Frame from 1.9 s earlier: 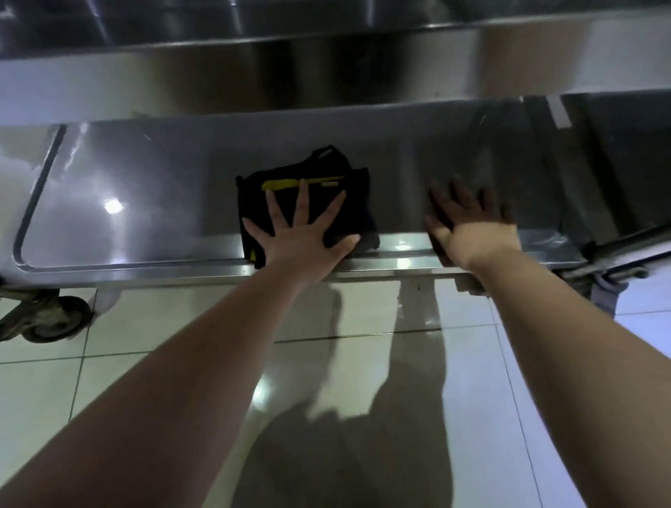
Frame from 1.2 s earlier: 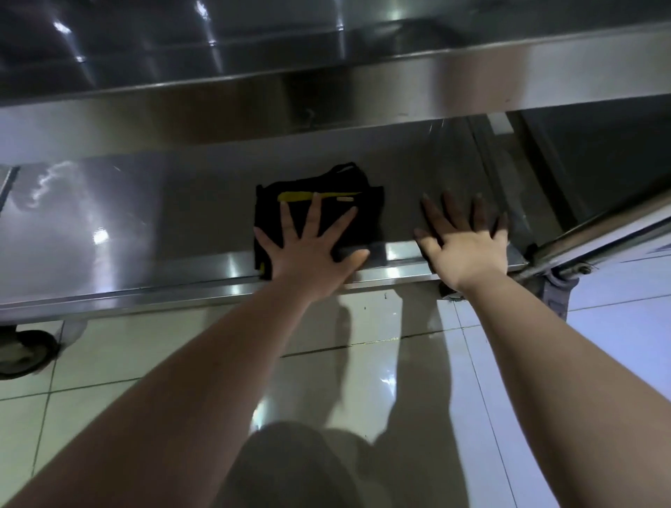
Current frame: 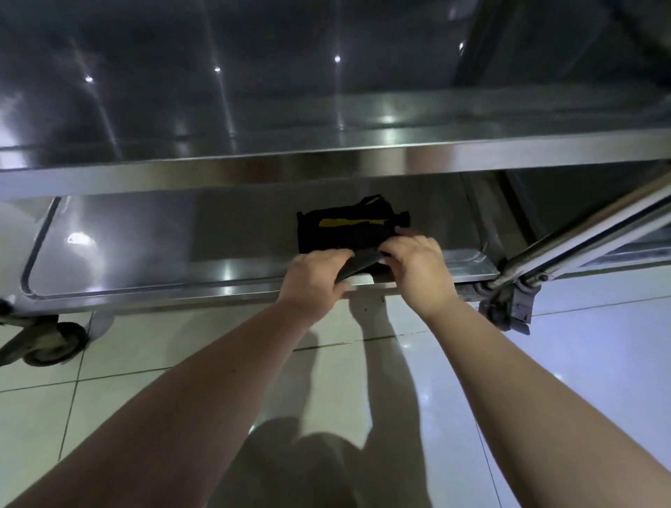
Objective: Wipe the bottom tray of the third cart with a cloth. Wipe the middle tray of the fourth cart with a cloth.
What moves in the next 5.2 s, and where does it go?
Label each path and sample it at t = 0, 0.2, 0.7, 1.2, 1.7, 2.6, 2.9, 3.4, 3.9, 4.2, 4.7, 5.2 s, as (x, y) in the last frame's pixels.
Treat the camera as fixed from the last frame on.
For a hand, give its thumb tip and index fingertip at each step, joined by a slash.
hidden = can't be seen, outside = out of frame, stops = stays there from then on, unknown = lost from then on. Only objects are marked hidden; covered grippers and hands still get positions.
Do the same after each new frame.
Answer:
dark cloth with yellow stripe: (351, 237) (352, 263) hidden hidden hidden hidden hidden hidden hidden hidden hidden outside
left hand: (349, 283)/(350, 255) (316, 250)/(327, 242) unknown
right hand: (388, 261)/(383, 259) (381, 250)/(377, 245) unknown

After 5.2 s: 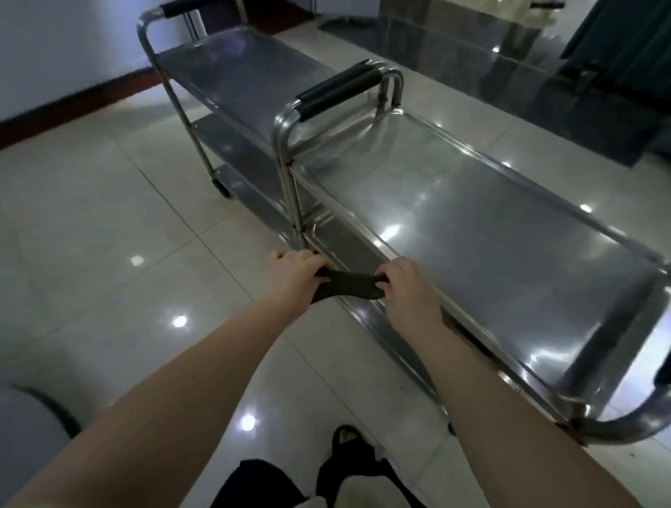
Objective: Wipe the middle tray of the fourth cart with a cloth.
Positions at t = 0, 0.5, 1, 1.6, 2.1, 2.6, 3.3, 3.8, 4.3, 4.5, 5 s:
dark cloth with yellow stripe: (349, 285) (333, 271) (355, 316) (413, 300) (477, 338) (437, 319) (446, 328) (436, 314) (500, 371) (492, 374) (474, 356)
left hand: (326, 269)/(331, 266) (315, 256)/(321, 255) (354, 290)/(359, 290) (394, 278)/(402, 272) (426, 282)/(437, 272) (427, 281)/(437, 272) (427, 281)/(436, 272) (427, 281)/(436, 272) (432, 289)/(439, 274) stops
right hand: (380, 282)/(377, 280) (353, 287)/(353, 282) (381, 319)/(381, 317) (417, 308)/(426, 300) (460, 322)/(486, 317) (420, 309)/(440, 296) (429, 318)/(450, 307) (415, 302)/(435, 292) (479, 356)/(507, 353) (471, 354)/(499, 355) (456, 342)/(480, 337)

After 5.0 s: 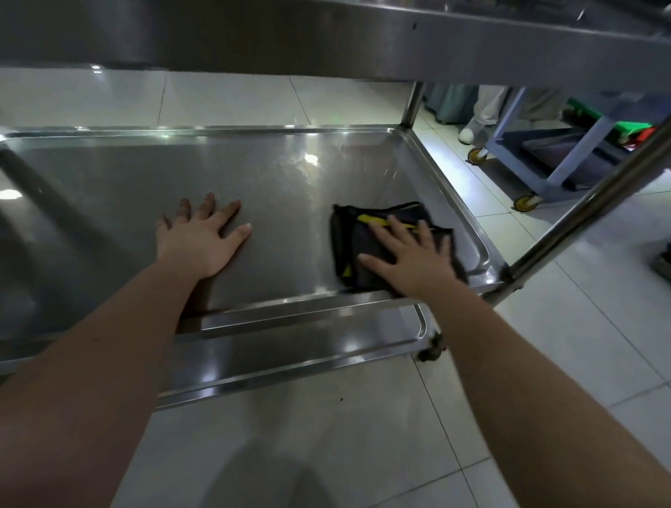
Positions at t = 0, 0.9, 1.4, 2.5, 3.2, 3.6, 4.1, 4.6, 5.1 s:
dark cloth with yellow stripe: (395, 248) (424, 219) (256, 259) (161, 274) (78, 278) outside outside outside (136, 294)
left hand: (248, 225)/(235, 200) (263, 237)/(251, 203) (226, 203)/(221, 177) (224, 282)/(210, 237) (132, 283)/(125, 238) (31, 297)/(13, 252) outside (18, 314)/(9, 260) (196, 303)/(181, 260)
right hand: (362, 257)/(372, 222) (398, 228)/(399, 200) (206, 273)/(225, 231) (240, 249)/(241, 218) (196, 267)/(209, 227) (195, 272)/(204, 231) (171, 290)/(152, 251) (173, 288)/(174, 237) (206, 238)/(211, 211)

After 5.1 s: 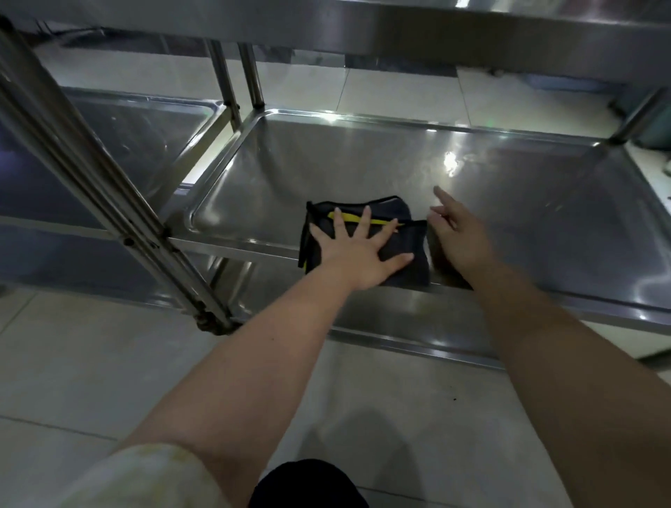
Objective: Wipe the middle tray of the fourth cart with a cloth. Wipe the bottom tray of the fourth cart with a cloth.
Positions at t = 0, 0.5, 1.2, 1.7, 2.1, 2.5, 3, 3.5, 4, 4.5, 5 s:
dark cloth with yellow stripe: (364, 241) (382, 244) (495, 440) (498, 335) (499, 332) (483, 336) (478, 307) (500, 286) (463, 323) (495, 328) (432, 318)
left hand: (410, 259)/(396, 224) (360, 272)/(365, 242) (478, 408)/(480, 400) (474, 359)/(478, 338) (436, 313)/(433, 292) (428, 309)/(432, 291) (430, 307)/(431, 286) (432, 308)/(430, 287) (419, 307)/(423, 287) (427, 303)/(430, 287) (462, 325)/(454, 303)
right hand: (428, 211)/(431, 191) (420, 250)/(414, 240) (528, 422)/(522, 410) (520, 367)/(514, 354) (468, 333)/(479, 308) (456, 342)/(460, 315) (447, 308)/(456, 286) (472, 285)/(482, 266) (429, 328)/(436, 303) (462, 325)/(476, 304) (470, 325)/(476, 309)

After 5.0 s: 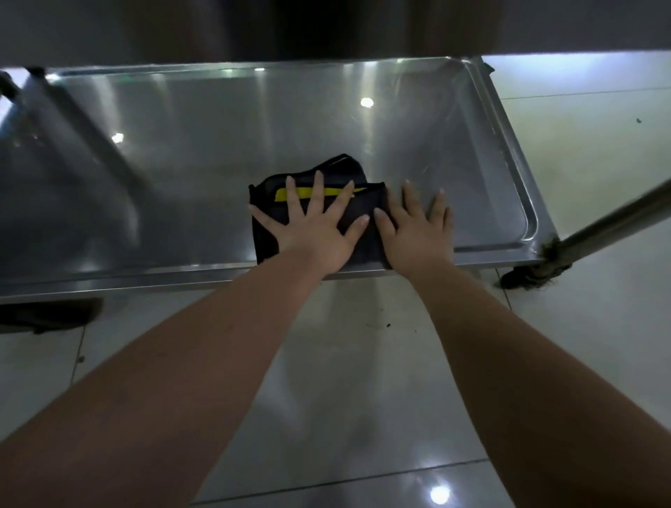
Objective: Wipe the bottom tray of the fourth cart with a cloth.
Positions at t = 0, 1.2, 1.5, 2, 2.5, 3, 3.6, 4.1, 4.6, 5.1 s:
dark cloth with yellow stripe: (320, 217) (219, 180) (241, 207) (94, 228) (60, 231) (132, 172) (3, 259) (191, 231) (33, 240) (261, 224)
left hand: (366, 216)/(352, 182) (261, 183)/(245, 151) (285, 219)/(272, 178) (147, 230)/(128, 189) (111, 237)/(96, 195) (172, 183)/(166, 152) (62, 261)/(41, 219) (245, 246)/(222, 199) (88, 252)/(68, 212) (307, 245)/(293, 199)
right hand: (379, 211)/(389, 185) (301, 217)/(320, 176) (309, 209)/(320, 174) (283, 213)/(305, 177) (170, 231)/(172, 194) (163, 232)/(181, 196) (165, 234)/(171, 197) (317, 237)/(332, 195) (312, 237)/(322, 197) (328, 236)/(329, 199)

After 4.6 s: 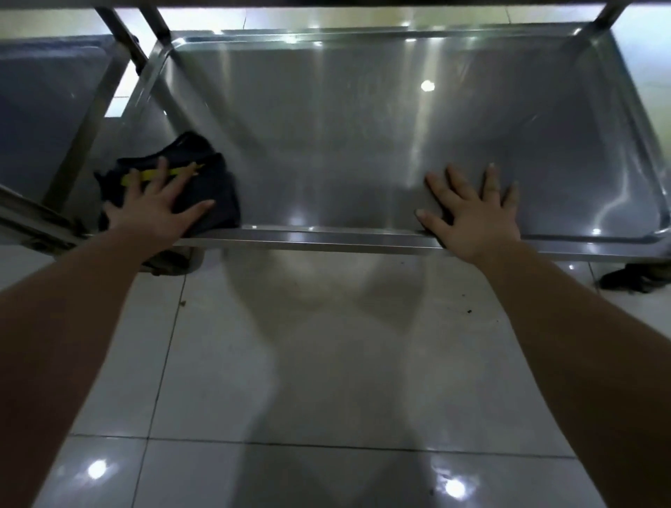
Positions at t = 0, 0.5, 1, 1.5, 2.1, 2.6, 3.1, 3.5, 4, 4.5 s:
dark cloth with yellow stripe: (171, 189) (369, 194) (230, 187) (177, 189) (273, 192) (333, 199) (243, 198) (363, 198) (265, 194) (169, 191)
left hand: (216, 204)/(195, 167) (416, 218)/(403, 173) (271, 204)/(258, 164) (224, 200)/(204, 164) (315, 213)/(299, 170) (381, 223)/(367, 178) (291, 210)/(267, 173) (414, 219)/(398, 172) (311, 210)/(295, 167) (222, 200)/(202, 164)
right hand: (420, 211)/(430, 173) (432, 213)/(435, 176) (418, 211)/(422, 175) (417, 210)/(422, 174) (422, 214)/(428, 175) (420, 207)/(428, 175) (412, 222)/(422, 182) (428, 225)/(432, 186) (332, 208)/(331, 173) (328, 208)/(336, 173)

